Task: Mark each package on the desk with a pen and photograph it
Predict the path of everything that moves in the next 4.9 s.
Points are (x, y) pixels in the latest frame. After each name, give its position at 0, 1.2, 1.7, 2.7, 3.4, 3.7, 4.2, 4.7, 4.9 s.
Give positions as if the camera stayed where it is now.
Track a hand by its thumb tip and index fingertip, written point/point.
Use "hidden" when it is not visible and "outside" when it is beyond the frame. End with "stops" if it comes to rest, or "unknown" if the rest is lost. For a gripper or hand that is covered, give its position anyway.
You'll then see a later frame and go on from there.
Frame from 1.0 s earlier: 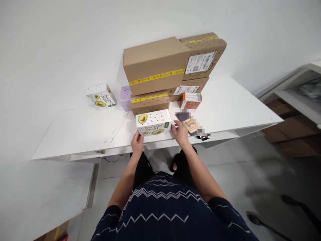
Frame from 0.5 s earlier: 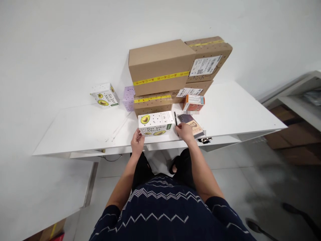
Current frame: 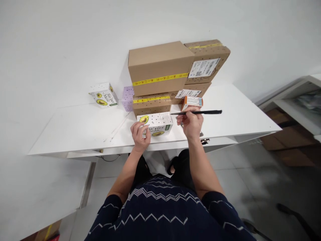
white avocado-print Super Meal box: (155, 125) (153, 124) (154, 124) (155, 124) (155, 124) (155, 124) (155, 121) (155, 118) (155, 117)
black pen: (197, 112) (169, 106) (174, 106) hidden (171, 132) stops
smartphone with illustrated dark case: (190, 126) (190, 126) (190, 126) (190, 126) (187, 124) (197, 129) (157, 144) (157, 137) (158, 134)
right hand: (187, 110)/(186, 112) (161, 112)/(162, 114) (162, 110)/(164, 113) unknown

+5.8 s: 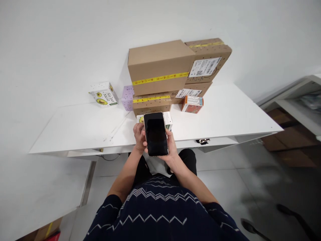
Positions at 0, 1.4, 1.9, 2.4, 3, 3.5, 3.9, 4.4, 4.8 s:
white avocado-print Super Meal box: (155, 116) (154, 124) (103, 121) (110, 110) (118, 98) stops
white avocado-print Super Meal box: (104, 94) (104, 94) (104, 94) (104, 94) (102, 91) (93, 116) (141, 120) (157, 120) (160, 121)
smartphone with illustrated dark case: (156, 134) (183, 121) (188, 124) stops
left hand: (147, 135)/(149, 127) (148, 133)/(142, 121) (109, 129)/(96, 130) unknown
right hand: (163, 128)/(148, 129) (181, 126)/(186, 118) (184, 125)/(184, 123) (184, 126)/(183, 125) (183, 126)/(182, 125) (183, 126)/(182, 124) (183, 127)/(180, 126) (183, 127)/(181, 125) (165, 131)/(165, 123)

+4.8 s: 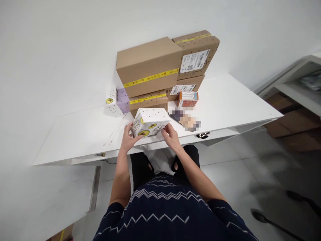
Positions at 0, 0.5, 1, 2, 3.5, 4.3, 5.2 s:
white avocado-print Super Meal box: (151, 122) (148, 126) (148, 127) (149, 133) (147, 132) (149, 130) (152, 129)
black pen: (168, 122) (168, 122) (168, 122) (168, 122) (168, 122) (179, 128) (170, 114)
left hand: (142, 135)/(134, 122) (141, 134)/(131, 119) (140, 135)/(131, 122) (134, 135)/(137, 134) (139, 139)/(134, 131) (142, 139)/(137, 131) (156, 130)/(157, 127)
right hand: (162, 130)/(161, 122) (164, 132)/(163, 125) (164, 132)/(163, 125) (163, 137)/(164, 134) (166, 133)/(163, 130) (181, 127)/(176, 124) (161, 113)/(162, 114)

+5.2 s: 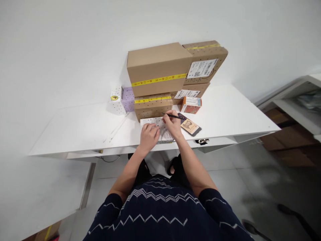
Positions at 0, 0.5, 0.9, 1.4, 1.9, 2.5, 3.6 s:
black pen: (175, 116) (174, 115) (172, 115) (170, 115) (172, 115) (173, 133) (170, 127)
smartphone with illustrated dark case: (189, 125) (189, 125) (189, 125) (189, 125) (189, 125) (189, 125) (182, 122)
right hand: (165, 115)/(166, 115) (165, 115)/(164, 118) (163, 116)/(163, 118) (163, 116)/(163, 118) (165, 115)/(164, 117) (173, 129)/(169, 124) (181, 127)/(186, 121)

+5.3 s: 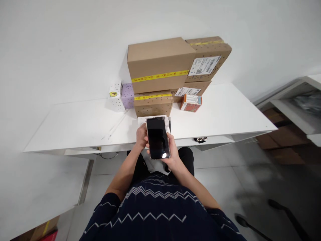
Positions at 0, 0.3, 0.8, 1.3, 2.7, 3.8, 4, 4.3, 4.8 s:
white avocado-print Super Meal box: (148, 123) (147, 122) (146, 122) (147, 122) (124, 131) (105, 107) (101, 102) stops
smartphone with illustrated dark case: (158, 138) (158, 137) (159, 136) (161, 136) (186, 121) (190, 124) stops
small dotted cardboard box with yellow tape: (153, 104) (153, 104) (153, 104) (153, 104) (153, 104) (153, 104) (153, 104) (153, 104) (145, 114)
left hand: (150, 127)/(148, 134) (149, 127)/(147, 133) (150, 127)/(147, 133) (151, 128)/(151, 133) (123, 143)/(117, 128) unknown
right hand: (164, 132)/(151, 134) (165, 131)/(152, 133) (165, 131)/(151, 131) (167, 130)/(153, 131) (186, 124)/(190, 119) (178, 124)/(175, 124) (178, 124)/(175, 124) (176, 121)/(175, 118) (162, 125)/(163, 118)

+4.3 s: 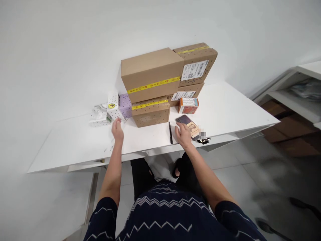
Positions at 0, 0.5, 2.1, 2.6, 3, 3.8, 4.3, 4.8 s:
small dotted cardboard box with yellow tape: (151, 112) (144, 122) (149, 138) (145, 135) stops
left hand: (117, 121)/(117, 117) (122, 129)/(125, 125) unknown
right hand: (176, 126)/(175, 122) (162, 131)/(162, 124) (175, 144)/(170, 141) (171, 147)/(169, 137) (170, 147)/(167, 139) (172, 146)/(169, 138) (170, 144)/(166, 135) (173, 149)/(168, 140)

